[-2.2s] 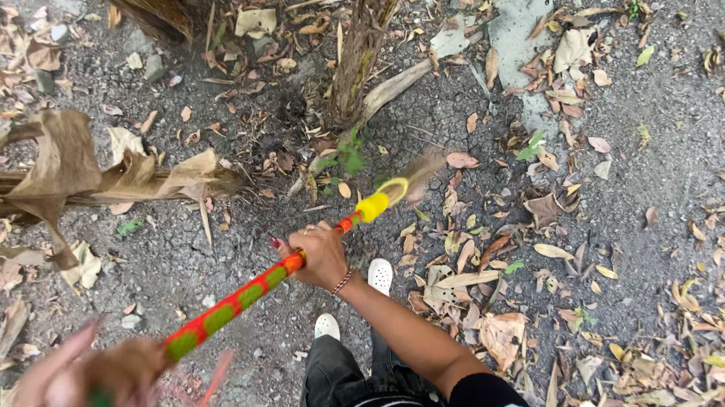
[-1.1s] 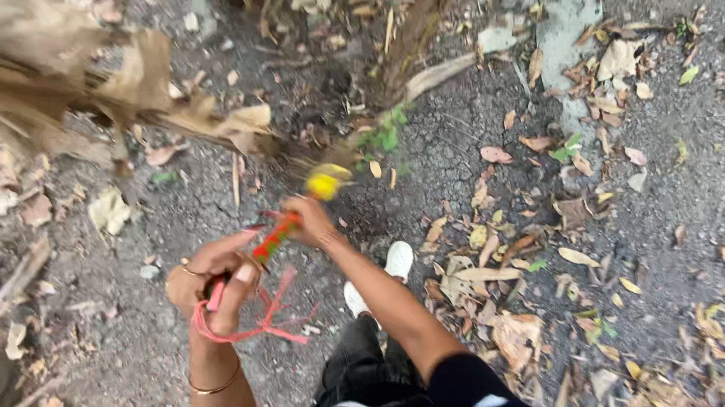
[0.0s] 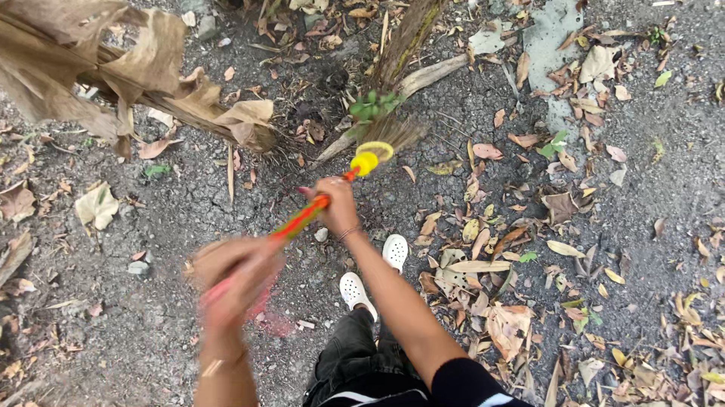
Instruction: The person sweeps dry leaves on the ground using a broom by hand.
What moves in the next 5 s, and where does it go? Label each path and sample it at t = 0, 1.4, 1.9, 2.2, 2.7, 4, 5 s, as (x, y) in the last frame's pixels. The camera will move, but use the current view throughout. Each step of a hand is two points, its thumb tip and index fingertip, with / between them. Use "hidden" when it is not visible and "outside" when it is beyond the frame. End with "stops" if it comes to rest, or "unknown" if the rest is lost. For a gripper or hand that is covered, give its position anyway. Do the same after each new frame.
broom with red and green handle: (331, 192) (485, 161) (500, 234) (466, 242) (465, 324) outside (529, 402)
left hand: (269, 256)/(271, 249) (448, 216)/(463, 207) (413, 227)/(424, 202) (455, 268)/(478, 260) (357, 267)/(363, 271) outside (567, 342)/(584, 358)
right hand: (308, 199)/(321, 203) (447, 169)/(451, 170) (471, 208)/(476, 218) (434, 231)/(443, 233) (422, 288)/(441, 304) (447, 384)/(454, 382) (484, 345)/(485, 349)

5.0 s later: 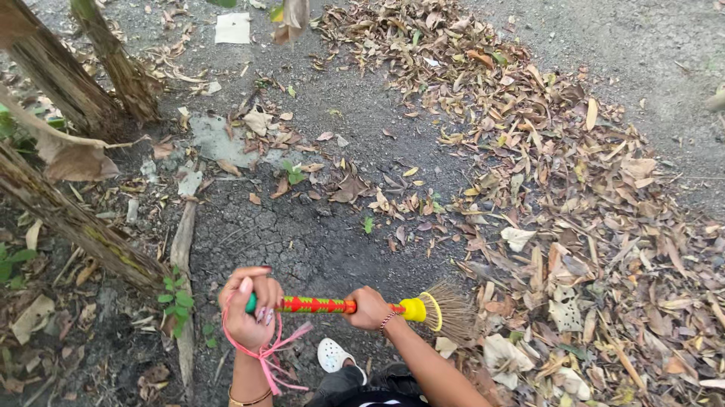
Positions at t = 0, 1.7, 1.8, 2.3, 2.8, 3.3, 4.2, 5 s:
broom with red and green handle: (362, 308) (206, 125) (202, 120) (260, 144) (292, 168) (299, 162) (384, 138) (430, 53)
left hand: (247, 281)/(271, 272) (128, 146)/(125, 150) (171, 135)/(170, 138) (143, 163)/(155, 178) (253, 176)/(255, 189) (306, 167)/(305, 172) (276, 99)/(287, 117) outside
right hand: (345, 315)/(351, 314) (203, 151)/(214, 150) (203, 150)/(211, 148) (264, 177)/(265, 172) (291, 198)/(291, 191) (300, 192)/(300, 187) (367, 168)/(372, 166) (417, 84)/(422, 89)

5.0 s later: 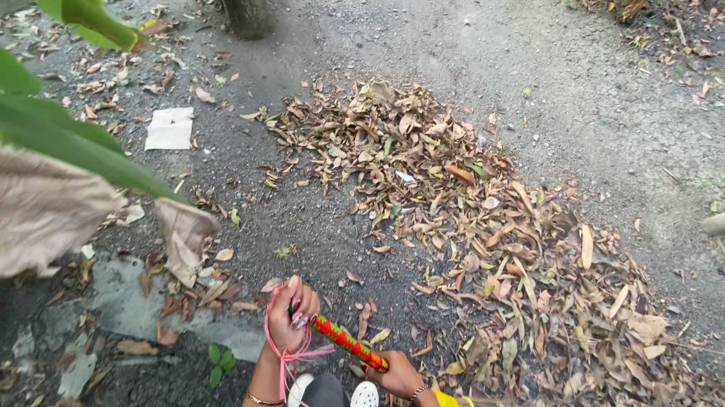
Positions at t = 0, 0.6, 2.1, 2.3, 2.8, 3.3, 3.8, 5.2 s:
broom with red and green handle: (383, 364) (395, 221) outside outside outside outside outside outside
left hand: (291, 278)/(292, 303) (323, 111)/(323, 131) outside outside outside outside outside outside
right hand: (366, 369)/(375, 371) (369, 225)/(374, 227) (277, 18)/(275, 13) (274, 30)/(272, 30) (246, 9)/(247, 12) outside outside outside

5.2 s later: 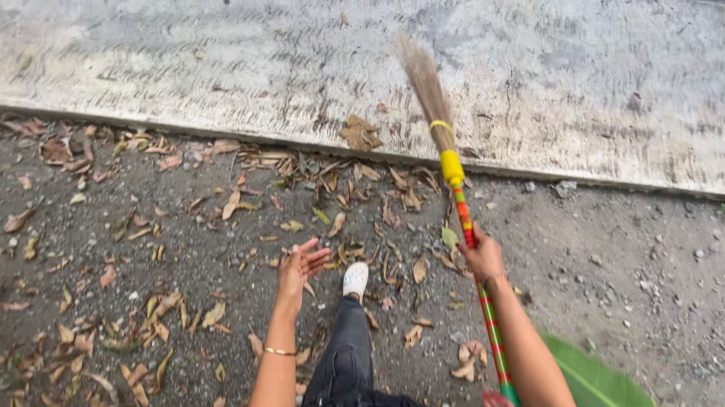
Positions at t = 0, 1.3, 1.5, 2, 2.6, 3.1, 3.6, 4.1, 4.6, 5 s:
broom with red and green handle: (464, 220) (573, 190) (597, 231) (577, 250) (591, 282) (536, 314) (554, 235) (472, 268) (481, 334) (439, 234)
left hand: (294, 247)/(317, 243) (452, 176)/(455, 174) (471, 170)/(474, 166) (448, 206)/(451, 201) (439, 220)/(443, 215) (436, 218)/(440, 212) (400, 255)/(402, 247) (392, 270)/(394, 259) (363, 316)/(364, 303) (351, 313)/(350, 299)
right hand: (458, 246)/(472, 224) (585, 206)/(578, 198) (655, 277)/(637, 248) (571, 266)/(576, 264) (623, 330)/(615, 306) (601, 365)/(574, 334) (544, 242)/(546, 240) (502, 287)/(480, 264) (501, 338)/(478, 322) (461, 250)/(451, 240)

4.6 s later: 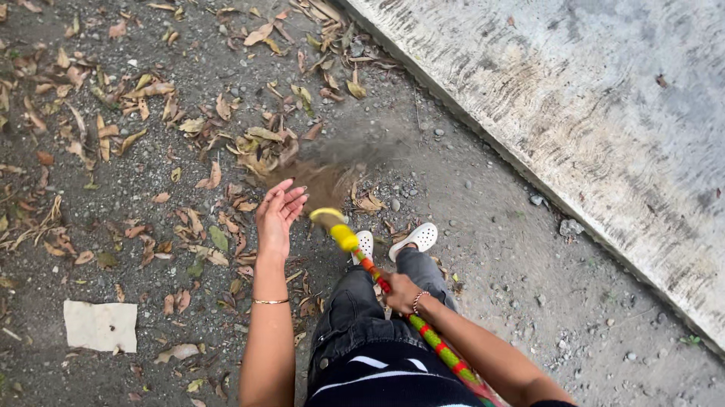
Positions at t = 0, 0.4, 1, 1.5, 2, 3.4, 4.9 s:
broom with red and green handle: (379, 279) (408, 176) (414, 65) (400, 20) (390, 34) (359, 34) (160, 147)
left hand: (279, 191)/(289, 182) (268, 180)/(277, 169) (298, 92)/(305, 83) (303, 73)/(308, 65) (290, 65)/(297, 57) (255, 46)/(263, 41) (45, 311)/(94, 295)
right hand: (393, 293)/(386, 269) (416, 203)/(414, 189) (436, 93)/(432, 76) (437, 45)/(424, 28) (420, 54)/(406, 38) (375, 46)/(369, 32) (179, 175)/(187, 176)

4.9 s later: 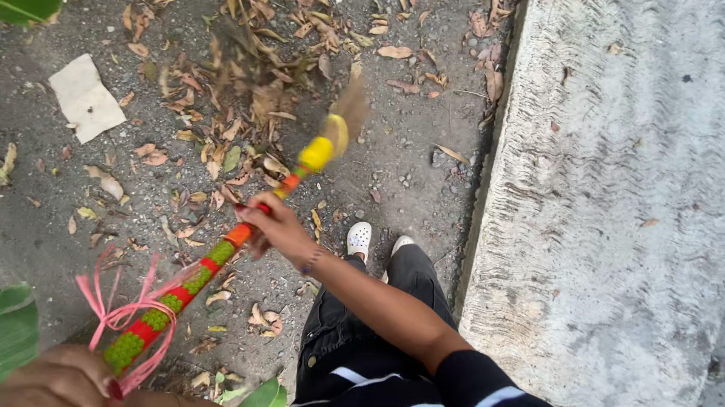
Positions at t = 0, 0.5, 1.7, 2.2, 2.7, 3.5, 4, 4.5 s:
broom with red and green handle: (261, 213) (423, 142) (554, 58) outside outside outside outside outside
left hand: (48, 354)/(91, 343) (384, 179)/(384, 175) outside outside outside outside outside outside
right hand: (251, 212)/(256, 213) (405, 139)/(403, 143) (506, 69)/(496, 78) outside outside outside outside outside

